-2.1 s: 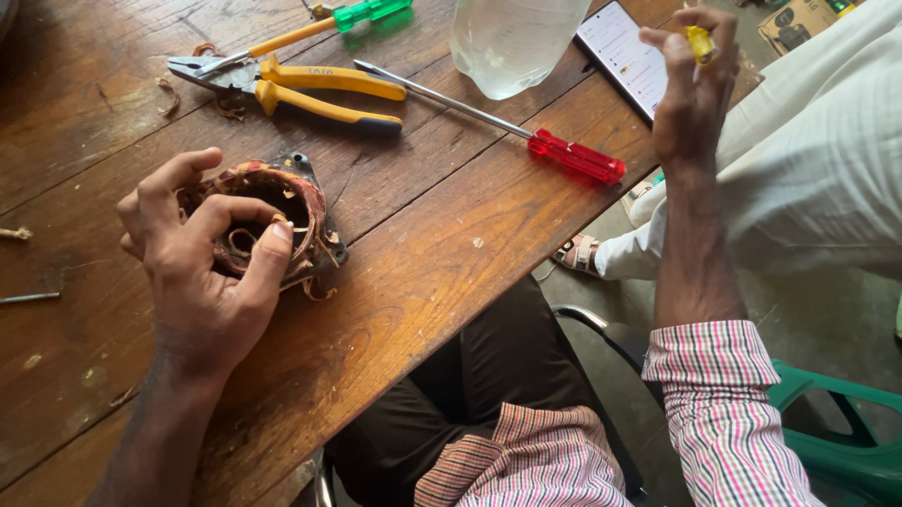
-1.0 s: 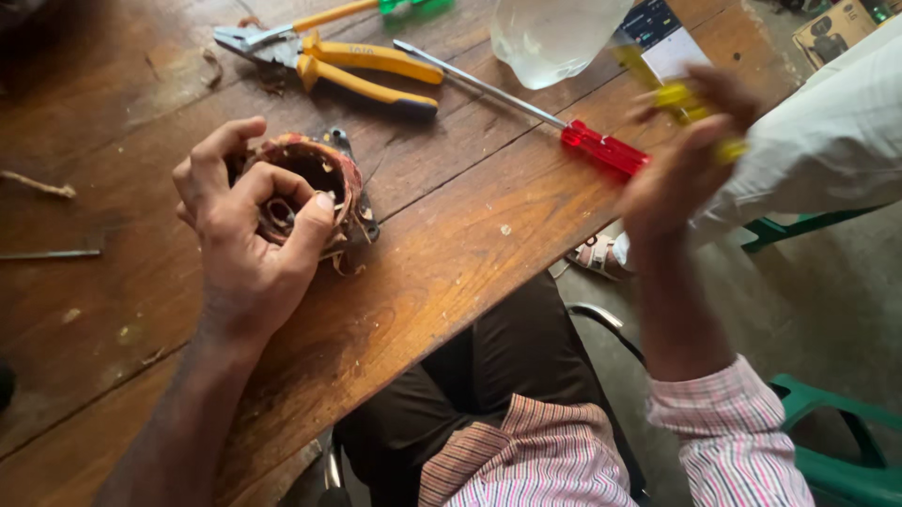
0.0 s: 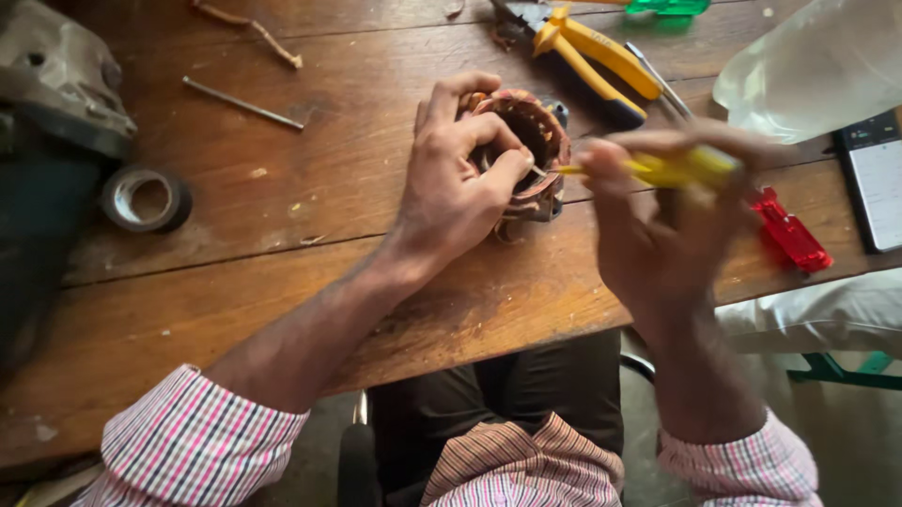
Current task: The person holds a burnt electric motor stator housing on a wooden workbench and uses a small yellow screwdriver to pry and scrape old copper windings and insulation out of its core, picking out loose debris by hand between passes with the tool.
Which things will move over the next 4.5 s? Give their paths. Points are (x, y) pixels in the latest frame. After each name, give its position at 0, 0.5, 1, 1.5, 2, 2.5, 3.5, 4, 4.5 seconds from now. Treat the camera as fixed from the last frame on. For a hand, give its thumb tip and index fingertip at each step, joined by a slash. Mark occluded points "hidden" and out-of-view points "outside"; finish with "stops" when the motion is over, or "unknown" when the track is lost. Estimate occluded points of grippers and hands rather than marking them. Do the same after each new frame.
small yellow screwdriver: (655, 169) (628, 152) (615, 154) (607, 151) (597, 142) (679, 195) (681, 194) (686, 194) (679, 208)
left hand: (520, 160)/(514, 160) (513, 159)/(506, 164) (511, 159)/(504, 168) (507, 156)/(501, 166) (507, 156)/(502, 166) (513, 164)/(502, 164) (534, 170)/(522, 163) (547, 169)/(538, 158) (540, 157)/(522, 142)
right hand: (592, 158)/(640, 136) (572, 142)/(621, 128) (564, 155)/(615, 134) (558, 150)/(605, 127) (558, 134)/(601, 119) (642, 181)/(657, 165) (653, 180)/(657, 164) (660, 180)/(656, 165) (676, 201)/(724, 189)

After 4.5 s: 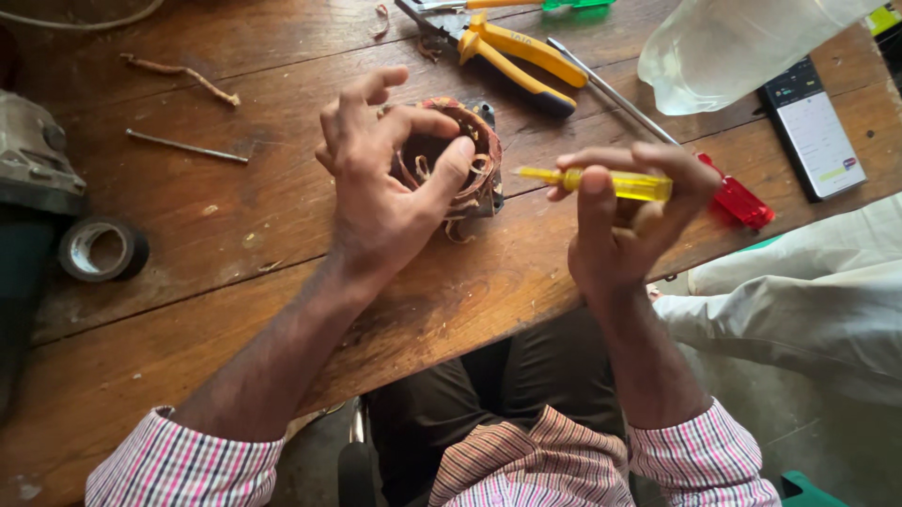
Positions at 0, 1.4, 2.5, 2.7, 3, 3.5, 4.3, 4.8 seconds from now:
burnt motor stator: (445, 161) (455, 169) (458, 164) (458, 165) (459, 168) (463, 162) (460, 139) (459, 131)
small yellow screwdriver: (603, 182) (626, 189) (557, 169) (580, 162) (655, 145) (901, 144) outside outside
left hand: (468, 153)/(449, 142) (484, 209)/(477, 176) (488, 201)/(471, 184) (484, 200)/(468, 185) (484, 198)/(476, 185) (480, 197)/(504, 141) (484, 185)/(519, 129) (486, 172)/(512, 101)
right hand: (598, 175)/(640, 158) (631, 172)/(680, 180) (597, 136)/(600, 135) (620, 136)/(632, 127) (683, 127)/(702, 125) (873, 138)/outside outside (892, 162)/outside

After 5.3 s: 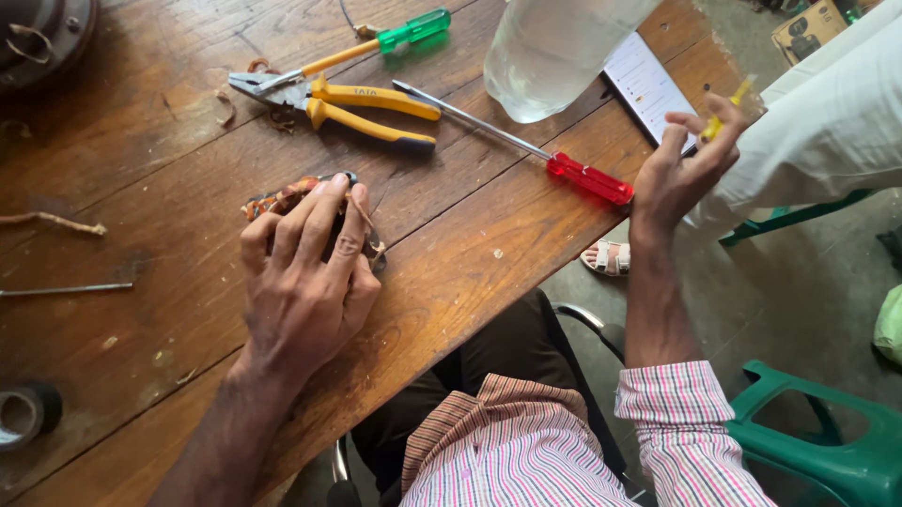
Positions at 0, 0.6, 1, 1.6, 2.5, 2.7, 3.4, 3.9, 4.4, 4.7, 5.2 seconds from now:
burnt motor stator: (317, 230) (318, 235) (322, 240) (329, 243) (332, 243) (332, 243) (327, 239) (325, 239) (324, 240) (324, 242) (332, 246)
small yellow screwdriver: (723, 113) (717, 106) (733, 125) (558, 196) (741, 128) (776, 113) (753, 122) (762, 129) stops
left hand: (356, 256)/(357, 189) (361, 259)/(359, 193) (364, 253)/(364, 207) (384, 273)/(390, 271) (388, 288)/(385, 272) (389, 287)/(386, 270) (389, 287)/(387, 271) (388, 287)/(384, 276) (391, 294)/(388, 279) (397, 295)/(390, 283) (402, 292)/(374, 292)
right hand: (682, 130)/(709, 99) (677, 135)/(702, 96) (692, 139)/(726, 107) (529, 225)/(530, 207) (711, 141)/(715, 123) (749, 117)/(757, 98) (745, 121)/(744, 99) (754, 129)/(755, 105) stops

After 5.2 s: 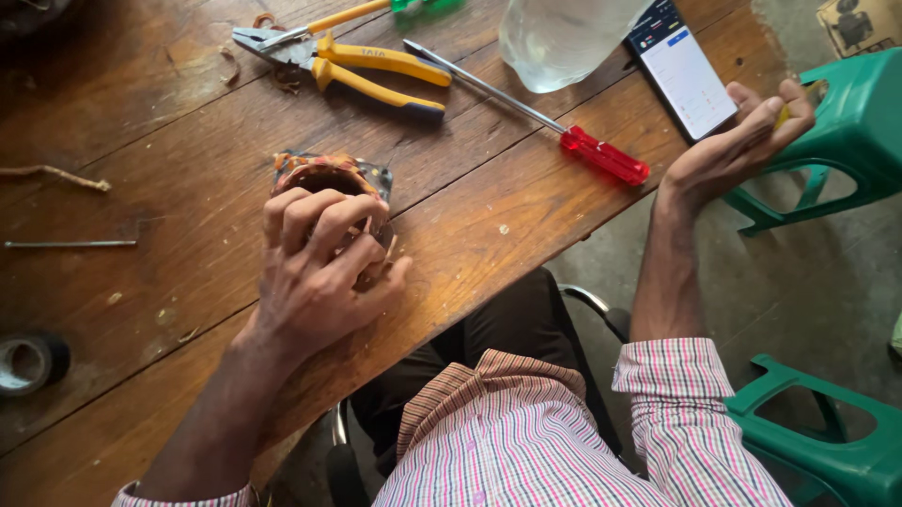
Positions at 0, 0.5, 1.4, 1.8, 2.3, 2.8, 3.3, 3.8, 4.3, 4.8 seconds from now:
small yellow screwdriver: (789, 108) (788, 110) (783, 112) (783, 92) (774, 97) (770, 102) (766, 98) (765, 74) (770, 77) (744, 31)
right hand: (789, 102)/(792, 75) (785, 104)/(788, 76) (782, 106)/(784, 78) (763, 103)/(765, 79) (746, 91)/(755, 75) (744, 97)/(757, 78) (745, 96)/(753, 80) (673, 91)/(748, 58) (674, 111)/(744, 58) (664, 70)/(711, 39)

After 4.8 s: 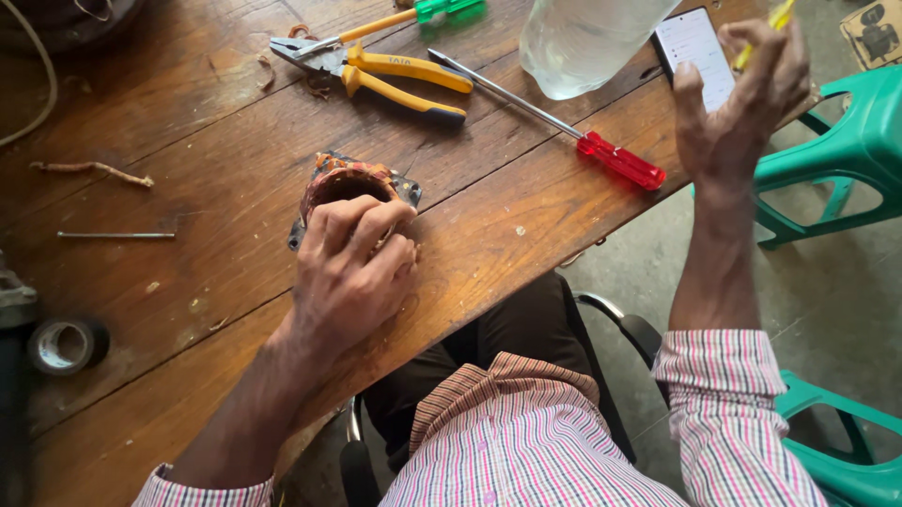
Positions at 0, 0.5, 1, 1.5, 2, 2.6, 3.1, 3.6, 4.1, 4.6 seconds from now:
burnt motor stator: (354, 213) (354, 215) (356, 208) (352, 204) (357, 213) (366, 218) (367, 214) (369, 220) (374, 217) (378, 220)
small yellow screwdriver: (761, 37) (755, 33) (668, 133) (488, 182) (447, 150) (431, 153) (422, 158) (469, 196) stops
left hand: (410, 254)/(403, 253) (408, 237)/(384, 253) (404, 224)/(387, 229) (428, 243)/(407, 234) (445, 271)/(413, 244) (426, 252)/(371, 168) (416, 244)/(368, 163) (418, 244)/(374, 165) (418, 242)/(376, 168) (428, 241)/(382, 158)
right hand: (681, 75)/(728, 44) (700, 69)/(726, 38) (609, 159)/(645, 138) (448, 231)/(451, 201) (410, 237)/(425, 180) (408, 193)/(417, 166) (416, 185)/(413, 175) (457, 244)/(449, 181) (535, 310)/(526, 307) (513, 253)/(511, 236)

